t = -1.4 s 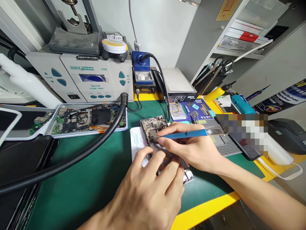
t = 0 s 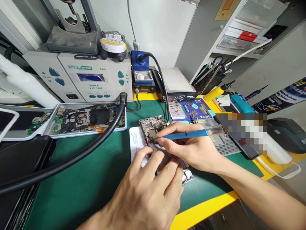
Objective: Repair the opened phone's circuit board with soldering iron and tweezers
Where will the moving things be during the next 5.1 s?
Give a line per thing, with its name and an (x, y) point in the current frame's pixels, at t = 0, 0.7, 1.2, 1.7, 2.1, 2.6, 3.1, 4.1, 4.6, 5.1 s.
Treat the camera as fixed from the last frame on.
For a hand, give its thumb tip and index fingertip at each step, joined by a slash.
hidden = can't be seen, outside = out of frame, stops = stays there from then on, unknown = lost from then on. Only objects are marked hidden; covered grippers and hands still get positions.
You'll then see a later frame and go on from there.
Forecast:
blue-handled metal pry tool: (188, 134) (190, 133) (188, 134) (189, 133) (190, 133) (202, 119) (199, 119) stops
opened phone with exposed circuit board: (164, 148) (164, 148) (164, 147) (164, 147) (163, 147) (163, 150) (164, 155) stops
left hand: (180, 185)/(182, 171) (181, 184)/(183, 171) (179, 181)/(182, 168) (181, 184)/(183, 170) (179, 182)/(182, 174) (179, 188)/(181, 174) (178, 189)/(183, 179) (179, 189)/(183, 178) stops
right hand: (160, 140)/(158, 138) (160, 139)/(158, 138) (161, 139)/(158, 138) (161, 138)/(158, 137) (162, 140)/(159, 138) (171, 128)/(172, 127) (169, 130)/(170, 128) (171, 132)/(170, 136) stops

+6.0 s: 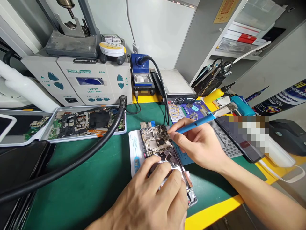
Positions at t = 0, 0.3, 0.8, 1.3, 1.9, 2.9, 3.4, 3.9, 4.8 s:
blue-handled metal pry tool: (198, 123) (198, 123) (198, 123) (198, 124) (198, 123) (195, 128) (194, 130) stops
right hand: (171, 136)/(171, 139) (170, 135)/(170, 137) (170, 136)/(170, 138) (171, 136)/(170, 138) (171, 136)/(170, 138) (166, 135)/(164, 135) stops

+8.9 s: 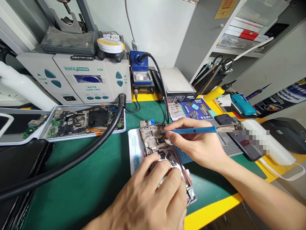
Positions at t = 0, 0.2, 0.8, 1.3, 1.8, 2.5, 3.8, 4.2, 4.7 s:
blue-handled metal pry tool: (197, 130) (195, 129) (196, 129) (196, 130) (199, 130) (198, 127) (198, 124) (199, 123) (205, 126)
opened phone with exposed circuit board: (164, 160) (164, 160) (164, 160) (164, 160) (164, 160) (164, 160) (166, 160) (167, 165) (166, 168)
left hand: (180, 196)/(184, 183) (181, 196)/(185, 183) (180, 196)/(184, 184) (180, 195)/(184, 183) (180, 196)/(184, 183) (180, 195)/(184, 184) (189, 208)/(192, 187) (186, 215)/(194, 193) (185, 221)/(190, 200)
right hand: (166, 133)/(165, 132) (166, 132)/(164, 131) (167, 131)/(165, 130) (168, 132)/(166, 132) (169, 133)/(167, 133) (170, 132)/(168, 130) (172, 132)/(171, 131) (176, 130)/(176, 126) (179, 135)/(177, 137)

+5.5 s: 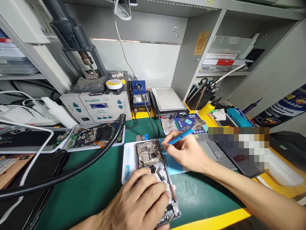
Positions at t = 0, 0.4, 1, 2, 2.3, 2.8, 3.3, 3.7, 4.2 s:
left hand: (170, 220)/(171, 197) (159, 205)/(170, 197) (160, 203)/(168, 197) (158, 206)/(168, 199) (158, 203)/(168, 198) (158, 201)/(168, 197) (158, 204)/(169, 198) (159, 201)/(168, 197) (159, 205)/(168, 198)
right hand: (165, 148)/(164, 147) (166, 152)/(165, 150) (166, 154)/(165, 153) (164, 150)/(165, 149) (164, 149)/(165, 150) (165, 148)/(165, 150) (165, 146)/(164, 148) (165, 146)/(165, 148) (165, 144)/(163, 146)

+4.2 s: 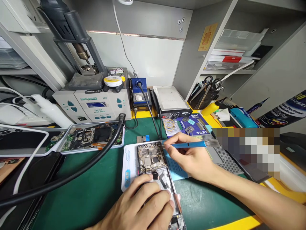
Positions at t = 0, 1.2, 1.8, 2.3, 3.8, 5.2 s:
left hand: (163, 217)/(173, 207) (164, 211)/(173, 206) (163, 211)/(173, 207) (164, 210)/(173, 207) (164, 212)/(174, 206) (164, 209)/(173, 206)

